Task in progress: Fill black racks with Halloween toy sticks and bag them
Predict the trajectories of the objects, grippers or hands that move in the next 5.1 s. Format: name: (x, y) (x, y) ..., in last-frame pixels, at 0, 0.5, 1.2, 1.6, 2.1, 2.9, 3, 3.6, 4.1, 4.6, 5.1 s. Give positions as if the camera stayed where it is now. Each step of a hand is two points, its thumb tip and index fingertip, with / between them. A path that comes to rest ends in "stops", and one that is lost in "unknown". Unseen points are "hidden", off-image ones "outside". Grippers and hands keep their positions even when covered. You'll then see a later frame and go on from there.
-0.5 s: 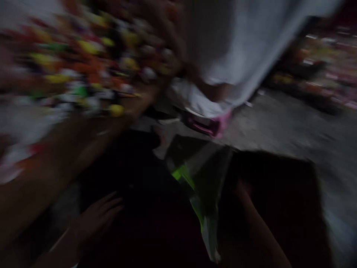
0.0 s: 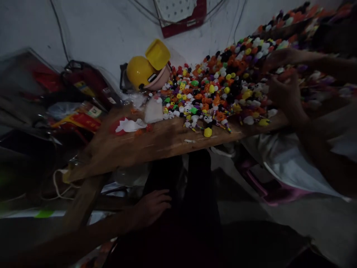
black grid rack: hidden (158, 124) (169, 141) (169, 140) (172, 143) (173, 141) (173, 141) (167, 138) (173, 140) stops
green-topped toy stick: hidden hidden (195, 104) (185, 123) (177, 127) (159, 110) (157, 113) (154, 120) (153, 120) stops
left hand: (159, 208)/(168, 210) (160, 155)/(159, 135) (169, 148)/(171, 134) (168, 141)/(171, 135) (166, 133)/(165, 132) (164, 133)/(161, 132) stops

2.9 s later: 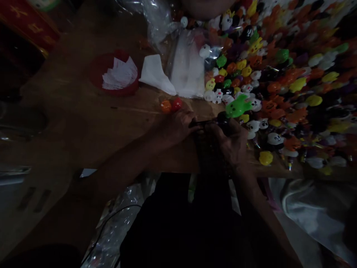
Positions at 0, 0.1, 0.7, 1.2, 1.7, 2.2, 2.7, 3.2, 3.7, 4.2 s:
black grid rack: (212, 149) (212, 148) (208, 144) (215, 150) (219, 150) (217, 151) (218, 149) (212, 148) (211, 151) hidden
green-topped toy stick: (238, 107) (227, 108) (209, 115) (209, 113) stops
orange pumpkin toy stick: hidden hidden hidden hidden hidden hidden (268, 103) (236, 107) (224, 116) (217, 116)
left hand: (199, 128)/(194, 123) (198, 128)/(195, 122) (195, 127)/(196, 124) (197, 127)/(198, 123) (199, 127)/(197, 126) (199, 127)/(197, 125) (198, 129)/(198, 123) (198, 128)/(202, 122) (198, 129)/(199, 125) unknown
right hand: (210, 126)/(211, 125) (204, 121)/(205, 121) (199, 124)/(202, 132) (223, 124)/(219, 119) (251, 105)/(250, 99) (271, 120)/(271, 114) (261, 118)/(264, 116) (209, 119)/(210, 121) (208, 123)/(207, 126) (205, 126)/(205, 127)

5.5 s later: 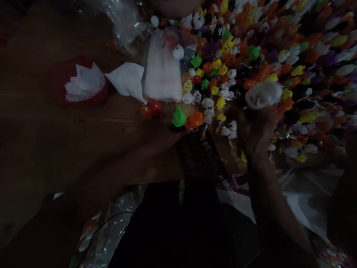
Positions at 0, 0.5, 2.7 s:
white red-faced toy stick: (263, 95) (214, 113) (203, 117)
right hand: (227, 105)/(228, 107) (199, 124)/(200, 125) (206, 123)/(207, 130)

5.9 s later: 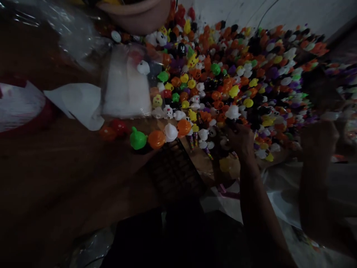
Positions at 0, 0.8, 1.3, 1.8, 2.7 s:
white ghost toy stick: (233, 113) (191, 150) (185, 148) (180, 147) (171, 145)
right hand: (224, 125)/(226, 126) (162, 168)/(170, 164) unknown

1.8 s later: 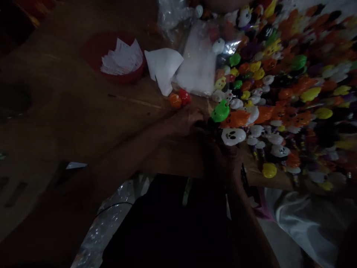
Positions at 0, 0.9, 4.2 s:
white ghost toy stick: (233, 136) (223, 133) (218, 124)
right hand: (207, 141)/(206, 140) (206, 141)/(206, 137) (254, 168)/(252, 164)

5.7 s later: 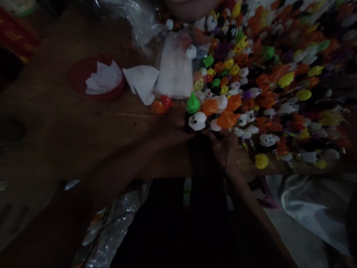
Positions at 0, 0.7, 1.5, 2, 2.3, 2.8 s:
orange pumpkin toy stick with white collar: (226, 121) (233, 122) (224, 118) (227, 120) (229, 121) (214, 123)
right hand: (202, 130)/(203, 131) (212, 135)/(217, 134) (214, 139)/(213, 136) unknown

